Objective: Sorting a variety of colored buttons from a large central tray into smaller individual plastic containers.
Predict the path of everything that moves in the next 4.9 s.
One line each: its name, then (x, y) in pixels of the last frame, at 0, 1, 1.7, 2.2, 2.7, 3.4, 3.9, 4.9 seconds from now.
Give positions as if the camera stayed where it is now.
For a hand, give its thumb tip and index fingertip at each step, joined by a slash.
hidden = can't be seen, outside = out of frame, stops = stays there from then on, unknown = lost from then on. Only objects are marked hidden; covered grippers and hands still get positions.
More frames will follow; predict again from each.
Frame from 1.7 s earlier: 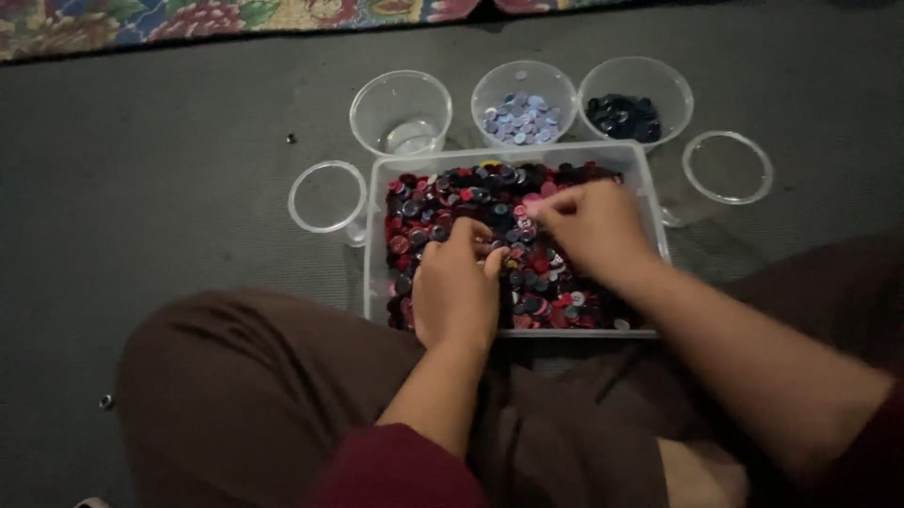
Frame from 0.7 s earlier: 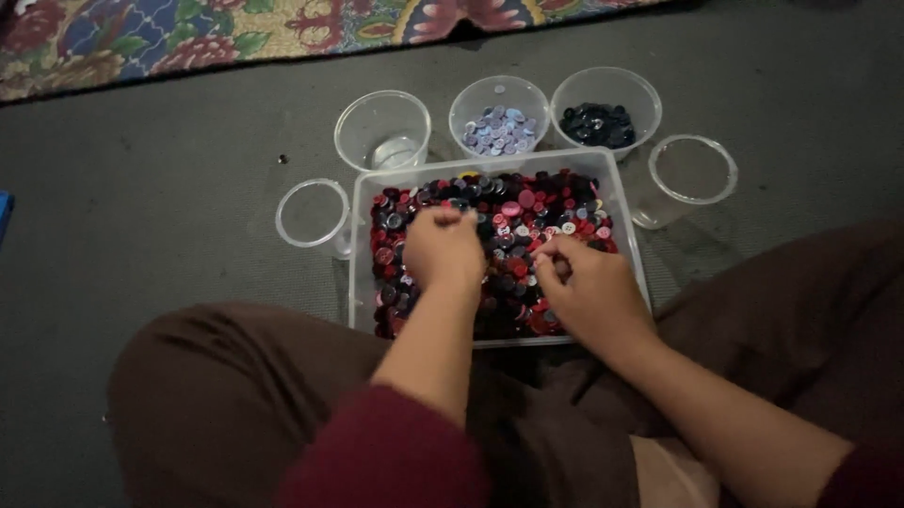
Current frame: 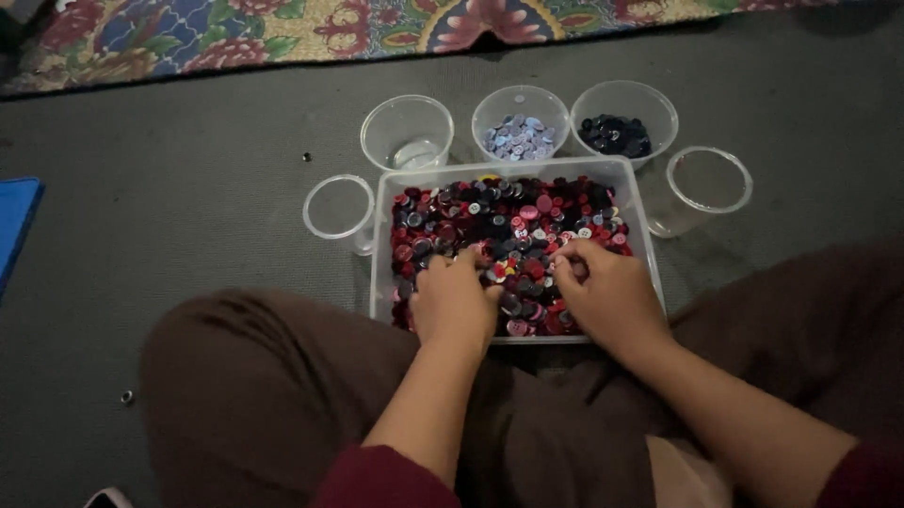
handful of mixed red and black buttons: hidden (569, 287) (567, 236) hidden hidden hidden hidden hidden
light blue button: hidden hidden hidden (540, 234) (562, 231) hidden hidden hidden
light blue button: hidden hidden hidden hidden (486, 231) (483, 234) (492, 148) hidden
left hand: (498, 295)/(474, 259) (521, 308)/(459, 273) (496, 203)/(479, 208) (487, 271)/(486, 260) (472, 255)/(471, 250) (483, 239)/(479, 246) (507, 152)/(484, 147) (438, 240)/(440, 231)
right hand: (560, 266)/(558, 261) (542, 312)/(577, 269) (554, 223)/(564, 190) (567, 252)/(563, 232) (570, 239)/(571, 233) (583, 217)/(584, 207) (558, 225)/(551, 211) (554, 151)/(562, 139)

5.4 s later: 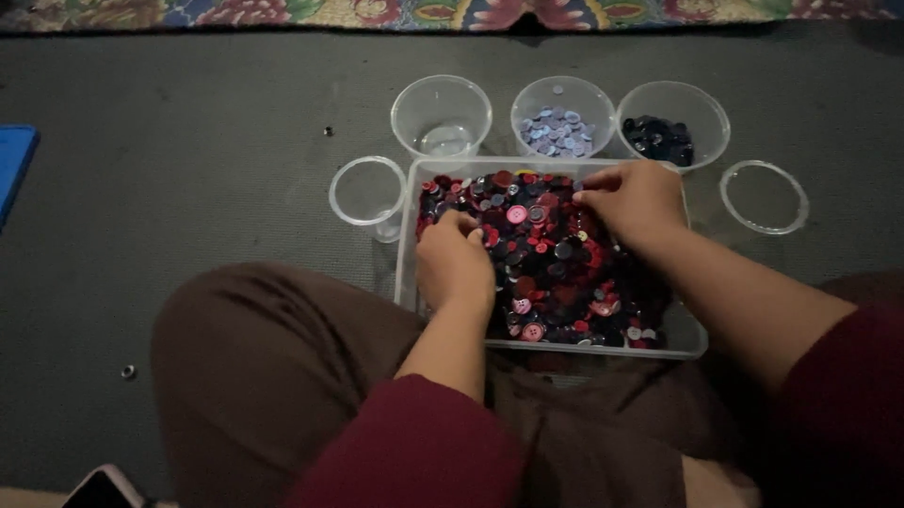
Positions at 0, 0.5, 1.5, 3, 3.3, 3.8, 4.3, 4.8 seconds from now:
small lavender button: hidden hidden hidden hidden (482, 252) (470, 248) (471, 235) (502, 232)
small lavender button: hidden hidden hidden hidden hidden (496, 257) (512, 238) (580, 124)
left hand: (475, 236)/(474, 233) (478, 228)/(477, 229) (512, 157)/(502, 153) (485, 261)/(487, 252) (475, 255)/(479, 251) (467, 251)/(466, 243) (467, 236)/(472, 234) (496, 234)/(495, 238)
right hand: (587, 201)/(589, 190) (580, 196)/(581, 191) (576, 228)/(570, 210) (507, 265)/(500, 251) (516, 271)/(516, 260) (508, 258)/(503, 247) (524, 251)/(523, 241) (577, 129)/(590, 119)

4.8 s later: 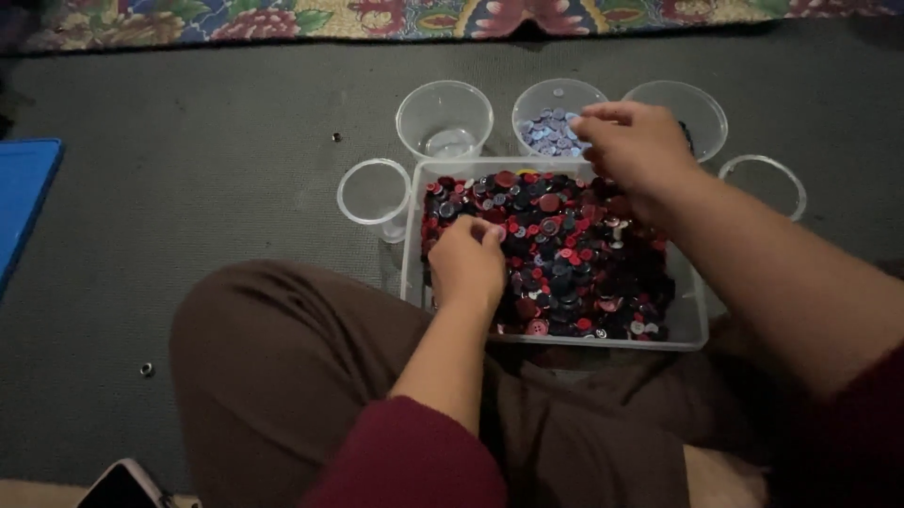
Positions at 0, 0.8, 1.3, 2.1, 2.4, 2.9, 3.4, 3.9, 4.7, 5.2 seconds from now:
small lavender button: (501, 231) (504, 201) hidden hidden hidden hidden hidden hidden hidden hidden
small lavender button: hidden hidden hidden hidden hidden hidden (525, 240) (515, 230) (512, 242) (548, 155)
left hand: (495, 234)/(495, 238) (504, 202)/(499, 205) (467, 239)/(465, 232) (497, 263)/(514, 238) (508, 259)/(509, 249) (507, 254)/(507, 246) (526, 250)/(514, 245) (517, 233)/(509, 238) (513, 251)/(513, 254) (549, 163)/(541, 162)
right hand: (572, 127)/(586, 118) (509, 314)/(493, 276) (613, 285)/(579, 265) (564, 280)/(531, 276) (607, 271)/(569, 263) (610, 280)/(597, 267) (594, 290)/(594, 273) (596, 272)/(597, 255) (598, 274)/(595, 259) (592, 270)/(593, 266)

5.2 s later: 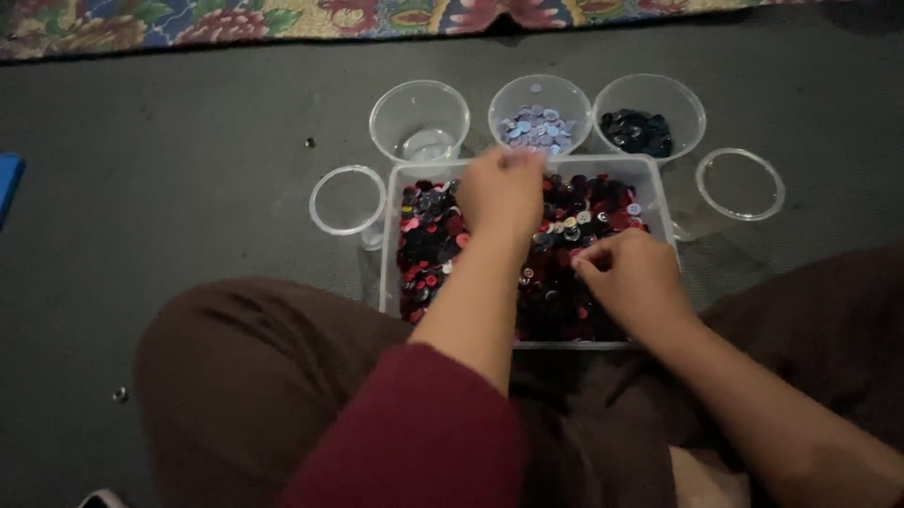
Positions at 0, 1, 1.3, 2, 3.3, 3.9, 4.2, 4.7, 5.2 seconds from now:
small lavender button: hidden hidden hidden hidden hidden (598, 211) (581, 227) (572, 232) (591, 225)
left hand: (539, 163)/(531, 163) (475, 236)/(480, 226) (478, 239)/(482, 232) (474, 237)/(480, 221) (498, 249)/(495, 238) (525, 260)/(513, 260) (527, 258)/(518, 256) (551, 220)/(545, 210) (560, 250)/(554, 241)
right hand: (584, 270)/(586, 266) (504, 295)/(505, 288) (553, 284)/(525, 275) (518, 321)/(482, 282) (604, 263)/(596, 241) (605, 234)/(604, 219) (589, 234)/(588, 230) (580, 241)/(583, 230) (599, 230)/(596, 225)

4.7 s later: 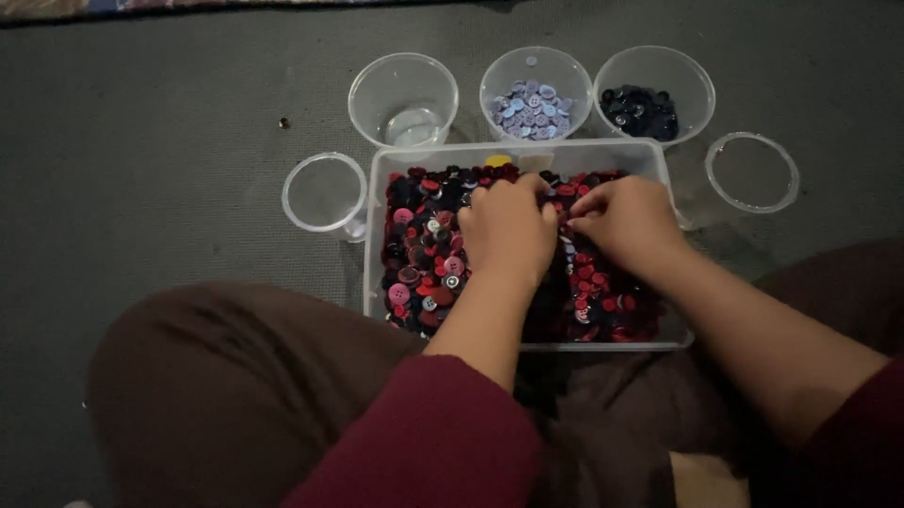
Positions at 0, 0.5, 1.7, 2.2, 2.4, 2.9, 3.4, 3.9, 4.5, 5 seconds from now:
small lavender button: (568, 219) (588, 211) hidden hidden hidden hidden hidden hidden hidden hidden
left hand: (545, 209)/(539, 198) (556, 242)/(549, 231) (504, 244)/(499, 249) (508, 245)/(503, 243) (513, 244)/(512, 241) (521, 135)/(508, 118) (532, 253)/(530, 240) (539, 244)/(527, 241) (540, 155)/(517, 136) (535, 221)/(535, 211)
right hand: (576, 229)/(580, 217) (596, 217)/(593, 211) (566, 236)/(568, 231) (579, 222)/(591, 220) (578, 179)/(590, 184) (583, 233)/(580, 221) (552, 240)/(547, 232) (585, 99)/(586, 98) (580, 231)/(580, 219) (578, 228)/(578, 217)

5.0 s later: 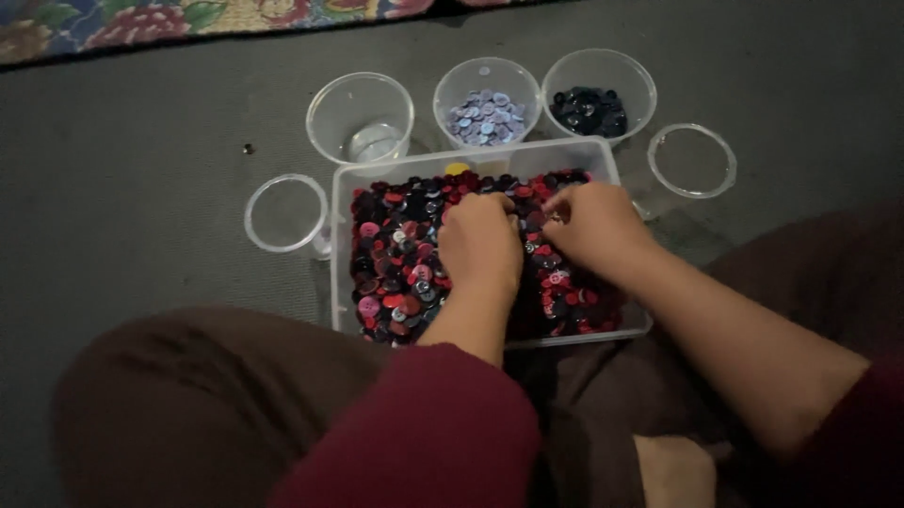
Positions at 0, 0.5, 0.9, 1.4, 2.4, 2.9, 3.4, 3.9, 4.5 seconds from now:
left hand: (509, 224)/(509, 214) (507, 215)/(510, 214) (480, 220)/(482, 217) (481, 224)/(486, 226) (457, 219)/(456, 215) (496, 176)/(495, 169) (480, 224)/(491, 216) (460, 255)/(467, 242) (480, 229)/(486, 229)
right hand: (551, 228)/(552, 217) (535, 228)/(533, 216) (523, 230)/(516, 213) (537, 229)/(537, 226) (558, 221)/(552, 207) (521, 275)/(502, 258) (514, 224)/(508, 191) (548, 298)/(507, 289) (543, 250)/(530, 243)

